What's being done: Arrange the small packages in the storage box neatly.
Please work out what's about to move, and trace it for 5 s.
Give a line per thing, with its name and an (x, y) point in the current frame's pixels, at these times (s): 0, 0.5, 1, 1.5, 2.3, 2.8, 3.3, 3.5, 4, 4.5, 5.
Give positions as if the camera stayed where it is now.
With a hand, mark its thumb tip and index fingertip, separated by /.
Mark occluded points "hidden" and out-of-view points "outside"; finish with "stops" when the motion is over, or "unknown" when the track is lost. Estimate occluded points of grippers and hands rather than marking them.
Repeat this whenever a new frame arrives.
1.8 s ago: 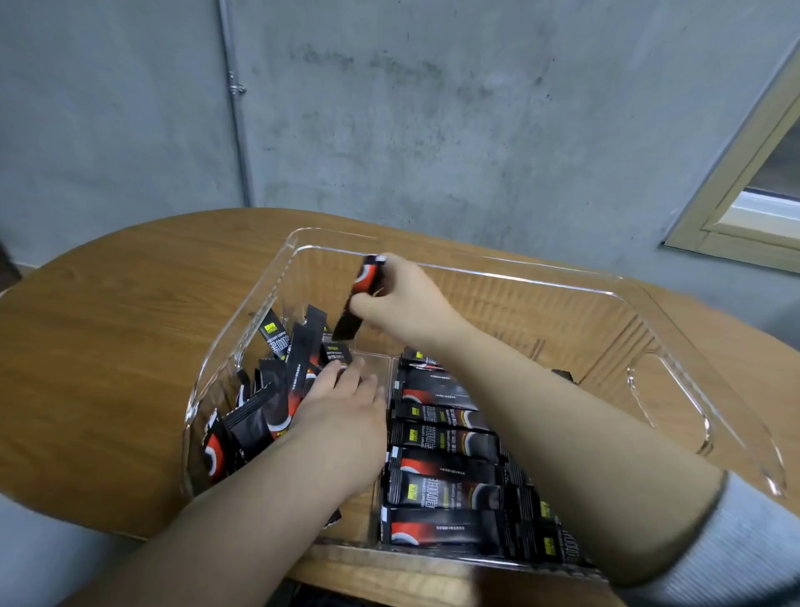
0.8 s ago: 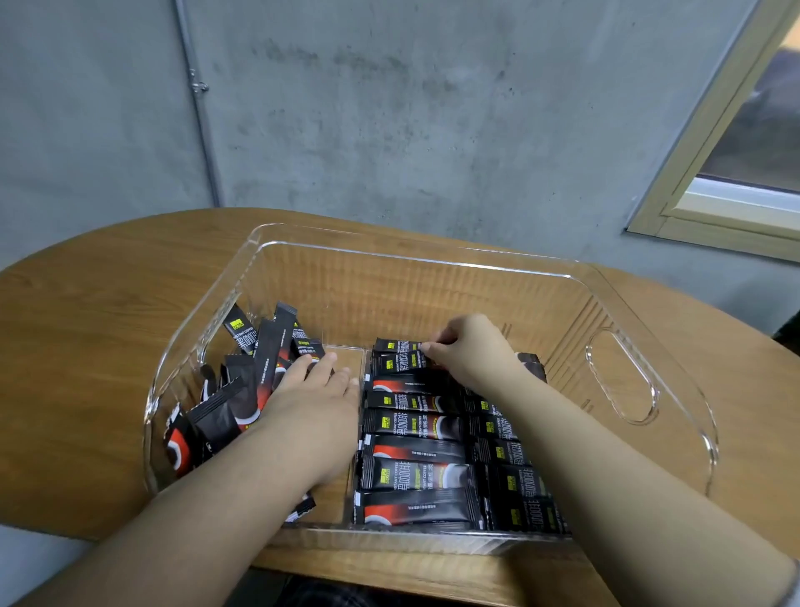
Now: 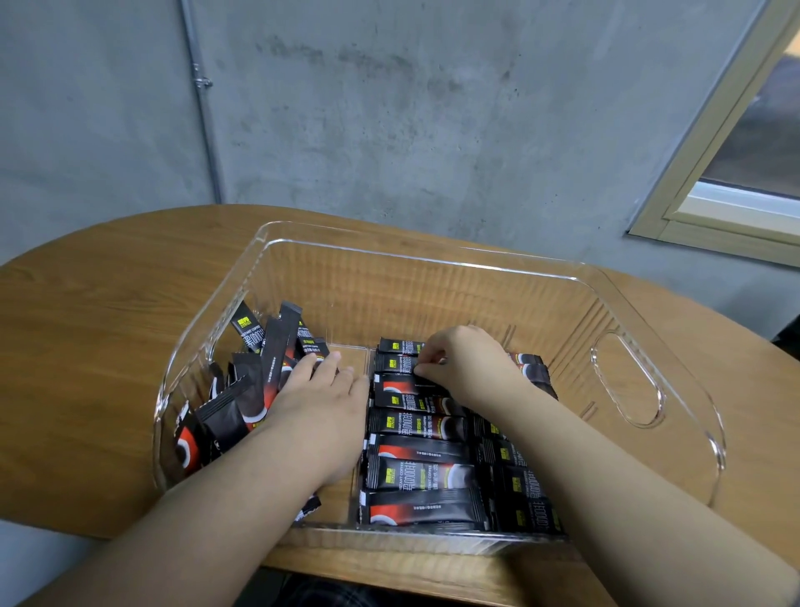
black coffee stick packet: (408, 364) (391, 359) (391, 359) (391, 359) (391, 359) (391, 359) (391, 359) (391, 359) (391, 359) (420, 380) (406, 382)
black coffee stick packet: (314, 348) (314, 348) (307, 347) (392, 304) (419, 325) (395, 347) (435, 272) (478, 258) (419, 313) (420, 324) (419, 350)
black coffee stick packet: hidden hidden hidden (357, 359) (357, 359) (361, 366) (386, 308) (435, 300) (397, 347) (396, 349) (405, 364)
left hand: (351, 408)/(368, 354) (342, 412)/(364, 356) (349, 418)/(364, 357) (345, 419)/(364, 356) (345, 412)/(362, 356) (346, 416)/(362, 355) (340, 419)/(363, 353) (340, 414)/(365, 353) (336, 419)/(362, 354) (331, 417)/(363, 353) (343, 408)/(364, 354)
right hand: (413, 365)/(414, 367) (391, 379)/(395, 371) (296, 350)/(324, 351) (394, 290)/(391, 302) (432, 328)/(431, 327) (375, 386)/(413, 367) (411, 287)/(421, 297) (445, 261)/(451, 280) (397, 333)/(424, 342) (397, 343)/(406, 343) (422, 383)/(439, 367)

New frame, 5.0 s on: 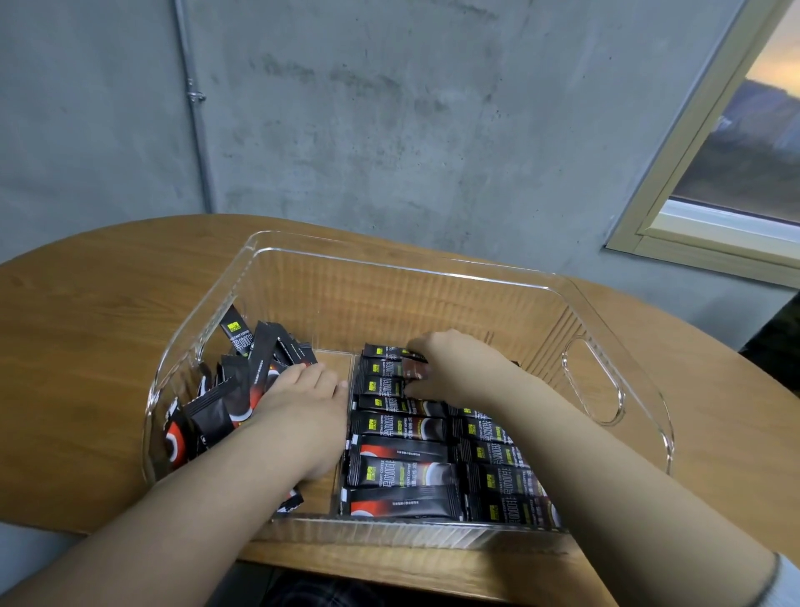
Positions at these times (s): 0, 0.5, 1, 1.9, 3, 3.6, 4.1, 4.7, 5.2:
black coffee stick packet: hidden hidden hidden hidden (294, 347) (316, 305) (392, 353) (394, 411) (387, 399)
right hand: (404, 387)/(420, 372) (394, 411)/(391, 374) (403, 411)/(402, 399) (410, 394)/(407, 393) (290, 361)/(326, 361) (304, 308)/(309, 319) (384, 356)/(403, 355) (396, 429)/(407, 394) (393, 408)/(405, 402)

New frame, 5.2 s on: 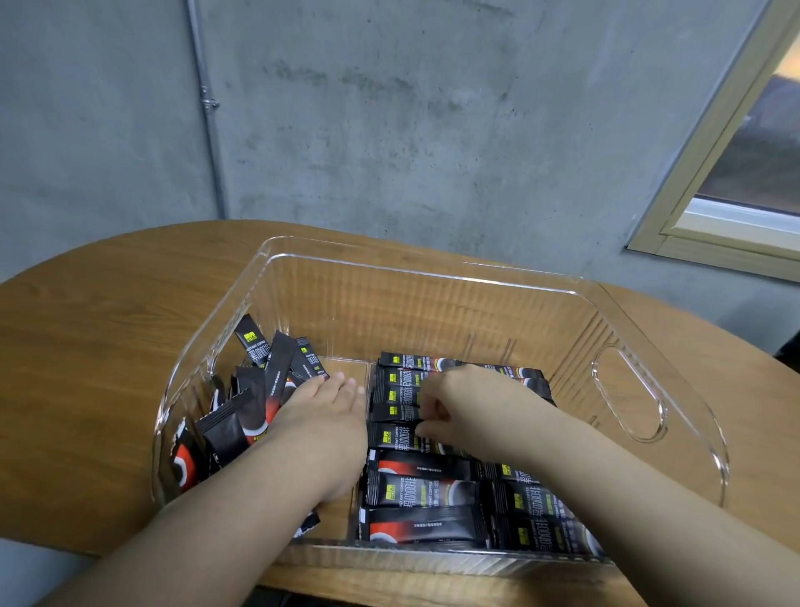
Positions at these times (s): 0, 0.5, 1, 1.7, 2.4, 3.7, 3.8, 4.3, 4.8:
black coffee stick packet: (406, 412) (398, 407) (409, 430) stops
black coffee stick packet: (309, 357) (309, 357) (308, 355) (311, 329) (418, 340) (449, 379) (450, 372) (450, 387) (441, 408)
black coffee stick packet: hidden hidden hidden hidden (423, 359) (457, 432) (461, 424) (436, 432) (429, 437)
right hand: (412, 421)/(425, 414) (403, 395)/(410, 398) (315, 365)/(339, 367) (319, 314)/(322, 325) (415, 317)/(417, 338) (437, 392)/(450, 407) (445, 383)/(451, 405) (417, 432)/(451, 438) (416, 422)/(448, 424)

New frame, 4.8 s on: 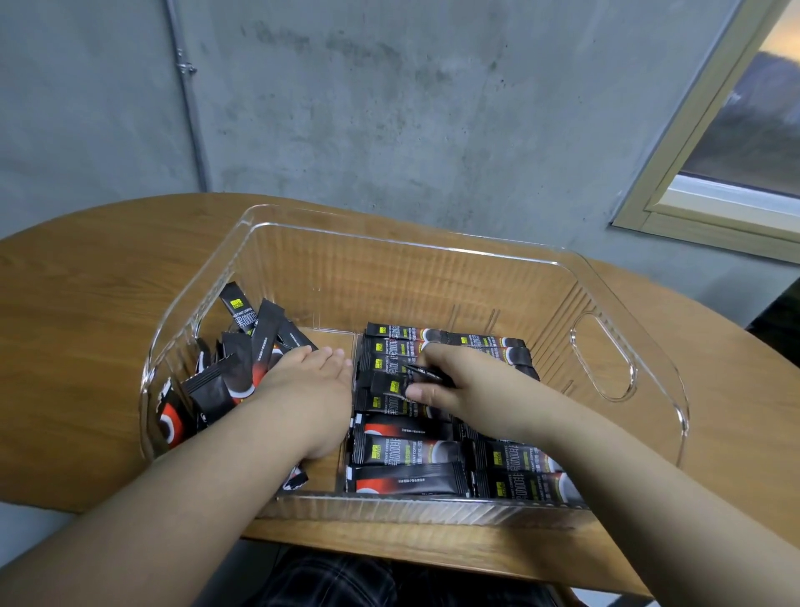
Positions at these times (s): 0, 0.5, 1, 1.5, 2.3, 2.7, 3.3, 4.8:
black coffee stick packet: (425, 372) (406, 389) (409, 415) (421, 388) (410, 451) (401, 457) (399, 452) (396, 448)
black coffee stick packet: (410, 390) (405, 421) (399, 421) (392, 421) stops
right hand: (401, 386)/(432, 387) (390, 411)/(405, 396) (413, 434)/(397, 399) (422, 393)/(410, 376) (397, 431)/(392, 432) (402, 462)/(400, 438) (390, 444)/(400, 439) (398, 458)/(390, 430)

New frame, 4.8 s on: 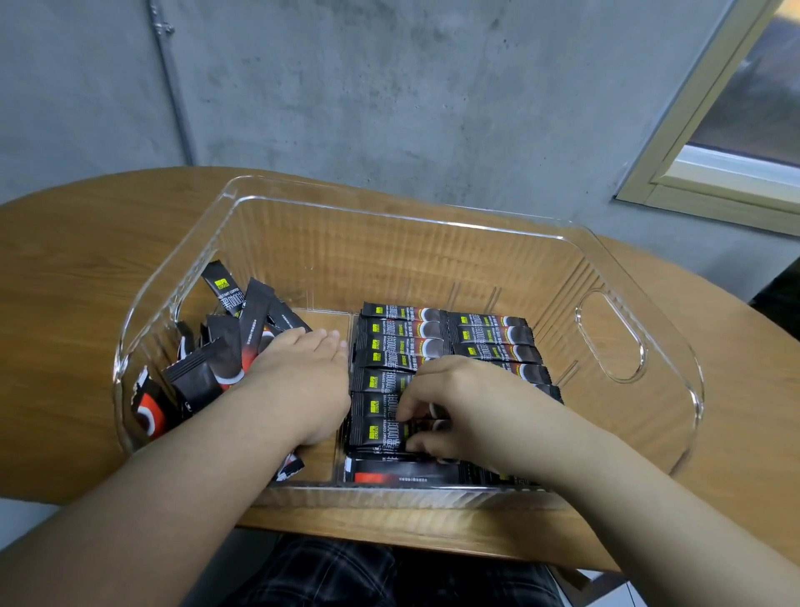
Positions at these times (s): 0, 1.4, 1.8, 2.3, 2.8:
black coffee stick packet: (225, 289) (399, 257) (414, 408) (402, 465) (404, 470)
right hand: (397, 443)/(389, 414) (390, 226)/(388, 234) (392, 418)/(407, 402) (364, 462)/(368, 438) (402, 459)/(401, 443)

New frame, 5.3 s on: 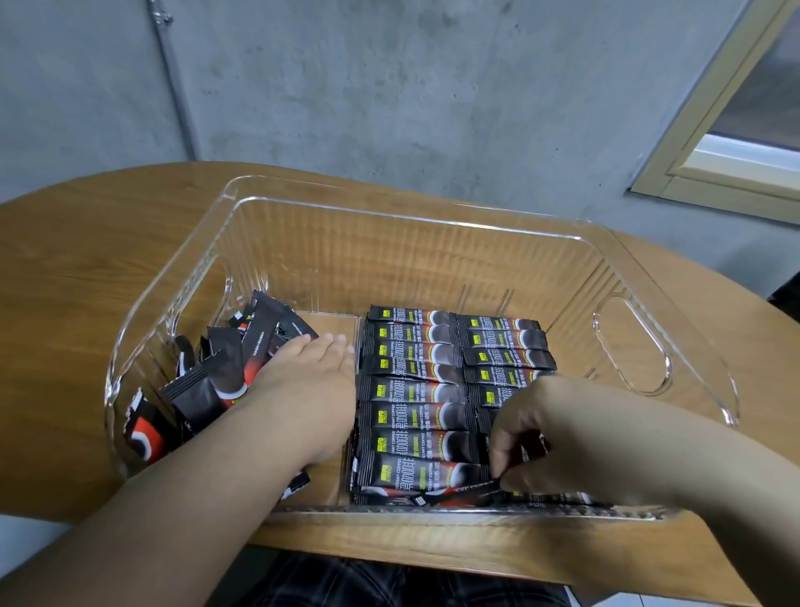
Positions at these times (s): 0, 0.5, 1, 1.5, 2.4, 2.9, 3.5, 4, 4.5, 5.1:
black coffee stick packet: (419, 473) (419, 473) (419, 473) (407, 484) (419, 482) stops
black and red coffee stick packet: hidden (422, 497) (403, 499) hidden hidden hidden hidden hidden hidden hidden
bunch of black coffee stick packets: (211, 378) (211, 378) (211, 378) (211, 378) (220, 369) (254, 424) (252, 420) (242, 416) (236, 416) (237, 421)

